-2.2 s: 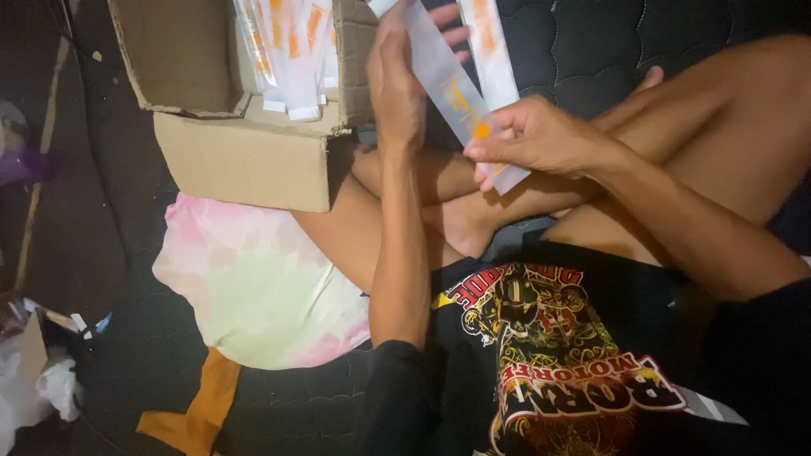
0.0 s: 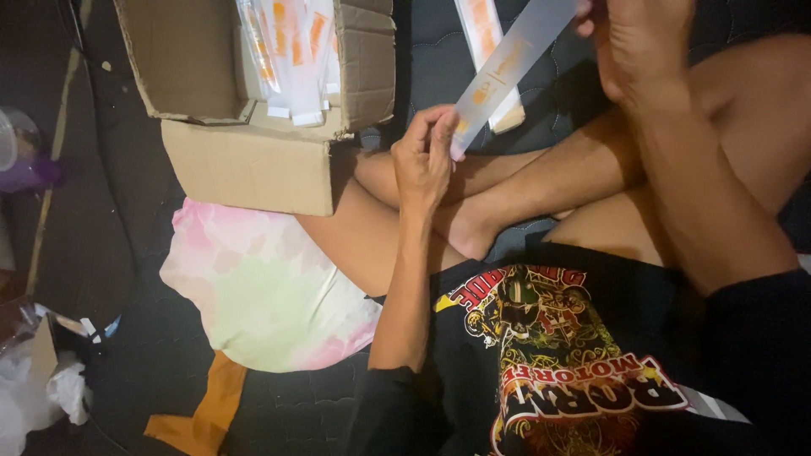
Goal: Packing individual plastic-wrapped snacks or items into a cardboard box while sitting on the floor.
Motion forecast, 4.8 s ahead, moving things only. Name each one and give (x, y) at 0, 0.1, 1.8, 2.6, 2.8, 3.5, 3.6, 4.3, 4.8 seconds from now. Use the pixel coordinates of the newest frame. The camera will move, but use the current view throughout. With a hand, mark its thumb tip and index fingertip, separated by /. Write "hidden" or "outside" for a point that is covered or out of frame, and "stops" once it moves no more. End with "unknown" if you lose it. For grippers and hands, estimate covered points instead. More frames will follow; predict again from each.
translucent plastic sleeve with orange print: (509, 66) (506, 63) (473, 86) (498, 51) (492, 56) (486, 55) (487, 56) (473, 53) (473, 53)
left hand: (448, 117)/(457, 112) (447, 114)/(455, 108) (429, 80)/(451, 72) (464, 63)/(458, 47) (469, 71)/(452, 49) (477, 76)/(459, 46) (478, 76)/(460, 45) (296, 41)/(308, 24) (344, 105)/(322, 93)
right hand: outside (576, 1)/(588, 1) (555, 24)/(538, 21) (510, 14)/(506, 18) (502, 17)/(498, 27) (501, 35)/(498, 38) (500, 37)/(497, 38) (336, 74)/(322, 21) (352, 95)/(343, 40)

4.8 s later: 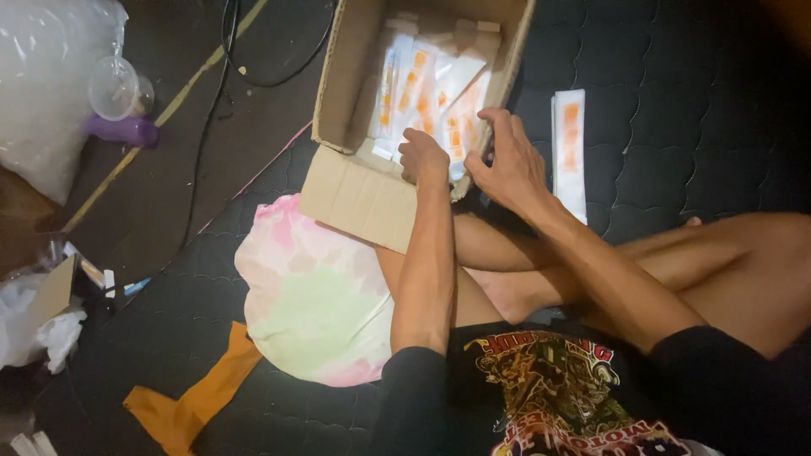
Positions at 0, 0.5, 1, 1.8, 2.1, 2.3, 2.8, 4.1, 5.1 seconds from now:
translucent plastic sleeve with orange print: (451, 99) (451, 81) (577, 168) (582, 174) (579, 187) (580, 189) (586, 166) (580, 169) (590, 157)
left hand: (435, 157)/(418, 142) (425, 116)/(419, 103) (553, 195)/(552, 198) (533, 192)/(528, 189) (528, 199)/(522, 198) (531, 200)/(523, 199) (528, 190)/(524, 195) (581, 164)/(580, 176) (535, 167)/(546, 162)
right hand: (472, 158)/(481, 115) (474, 147)/(488, 99) (585, 162)/(578, 175) (597, 171)/(595, 170) (600, 183)/(598, 182) (600, 185)/(601, 185) (623, 138)/(620, 138) (638, 131)/(617, 135) (570, 159)/(563, 178)

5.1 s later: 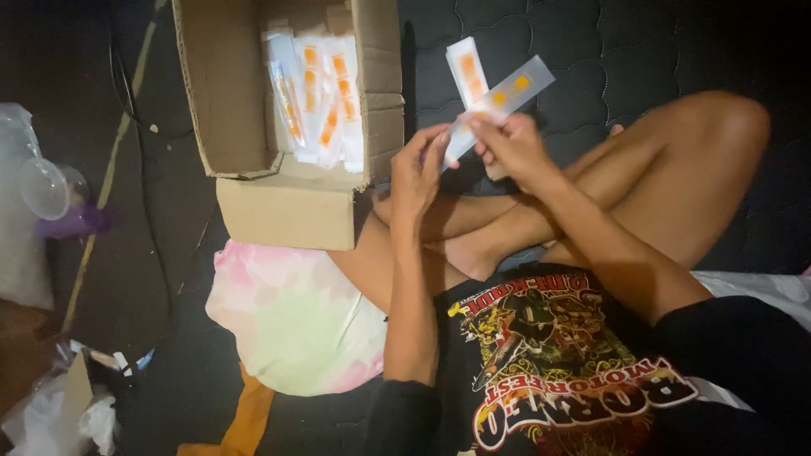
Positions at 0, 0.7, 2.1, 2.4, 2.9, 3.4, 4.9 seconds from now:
translucent plastic sleeve with orange print: (489, 110) (480, 130) (490, 115) (493, 114) (501, 138) (497, 128) (492, 115)
left hand: (440, 139)/(450, 129) (431, 157)/(429, 158) (417, 146)/(425, 144) (414, 157)/(425, 146) (500, 115)/(512, 114) (453, 163)/(463, 162) (428, 145)/(425, 143)
right hand: (472, 118)/(474, 137) (537, 93)/(533, 100) (550, 74)/(544, 72) (550, 80)/(550, 59) (510, 100)/(504, 100) (550, 58)/(544, 60) (566, 59)/(569, 57)

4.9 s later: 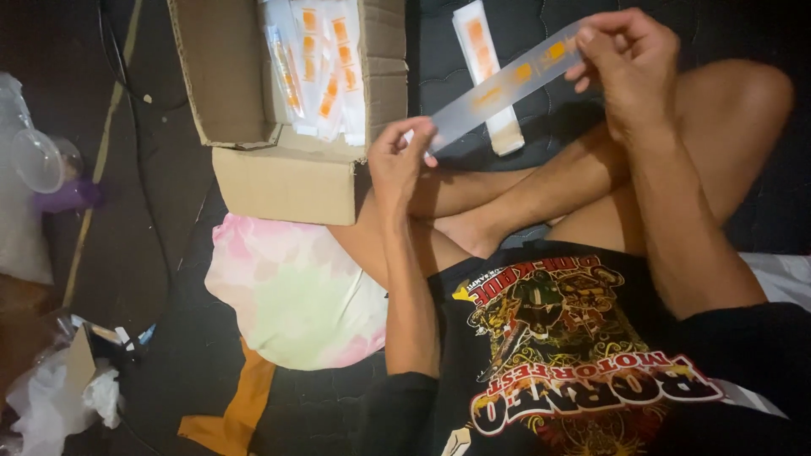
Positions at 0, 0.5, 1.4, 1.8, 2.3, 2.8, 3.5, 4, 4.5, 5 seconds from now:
translucent plastic sleeve with orange print: (499, 91) (517, 88) (495, 89) (484, 79) (468, 136) (457, 119) (472, 100) (507, 85) (506, 102) (494, 103)
left hand: (432, 123)/(428, 121) (436, 121)/(441, 120) (421, 129)/(423, 130) (408, 126)/(418, 118) (420, 122)/(434, 124) (448, 120)/(455, 108) (476, 122)/(486, 123) (448, 143)/(458, 138) (441, 140)/(435, 116) (494, 110)/(503, 115)
right hand: (581, 31)/(585, 29) (498, 107)/(493, 85) (565, 39)/(564, 48) (571, 52)/(568, 58) (481, 116)/(459, 99) (467, 127)/(467, 122) (485, 82)/(477, 79) (557, 28)/(560, 52) (548, 67)/(558, 21) (499, 100)/(506, 79)

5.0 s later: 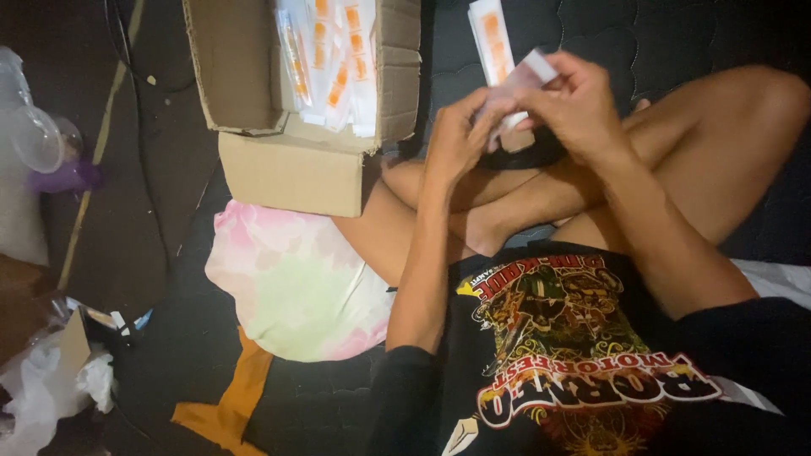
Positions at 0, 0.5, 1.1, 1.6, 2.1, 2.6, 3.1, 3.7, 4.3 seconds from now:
translucent plastic sleeve with orange print: (506, 96) (519, 79) (523, 61) (510, 46) (474, 83) (468, 88) (470, 84) (484, 96) (471, 95)
left hand: (507, 103)/(515, 109) (448, 123)/(456, 116) (452, 120)/(453, 111) (458, 122)/(460, 111) (449, 108)/(458, 94) (458, 108)/(466, 101) (461, 104)/(464, 93) (470, 118)/(474, 112) (463, 106)/(464, 102)
right hand: (511, 94)/(519, 72) (556, 44)/(572, 31) (504, 86)/(500, 103) (499, 90)/(494, 89) (490, 112)/(485, 105) (492, 114)/(485, 105) (494, 123)/(489, 111) (497, 64)/(493, 67) (478, 106)/(478, 76)

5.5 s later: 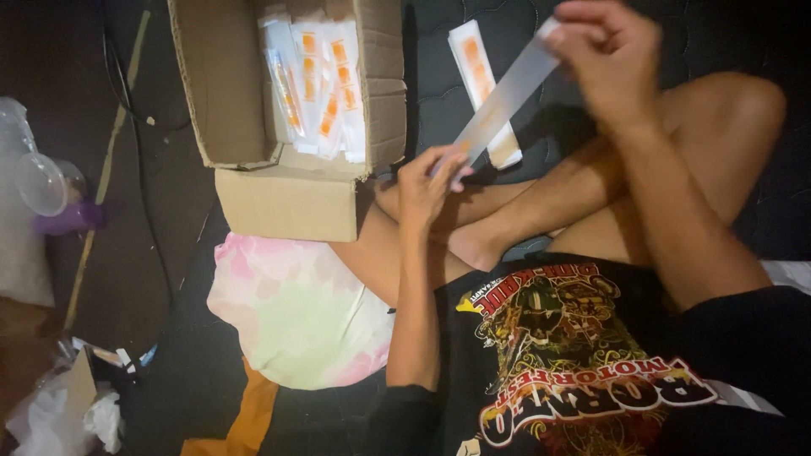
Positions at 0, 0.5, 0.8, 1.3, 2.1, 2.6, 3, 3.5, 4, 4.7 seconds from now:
translucent plastic sleeve with orange print: (507, 98) (497, 128) (502, 85) (485, 101) (480, 88) stops
translucent plastic sleeve with orange print: hidden hidden hidden hidden hidden (361, 77) (329, 70) (487, 120) (498, 145) (511, 128)
left hand: (460, 158)/(464, 150) (458, 126)/(467, 129) (441, 100)/(438, 88) (469, 123)/(459, 99) (305, 86)/(309, 65) (356, 131)/(350, 136) (340, 109)/(352, 98) (461, 188)/(476, 183) (473, 170)/(471, 169) (444, 156)/(447, 158)
right hand: (552, 32)/(560, 12) (528, 119)/(517, 101) (515, 80)/(514, 82) (508, 101)/(502, 102) (363, 111)/(389, 39) (382, 126)/(399, 52) (389, 116)/(399, 65) (502, 96)/(502, 72) (544, 101)/(539, 107) (596, 68)/(588, 71)

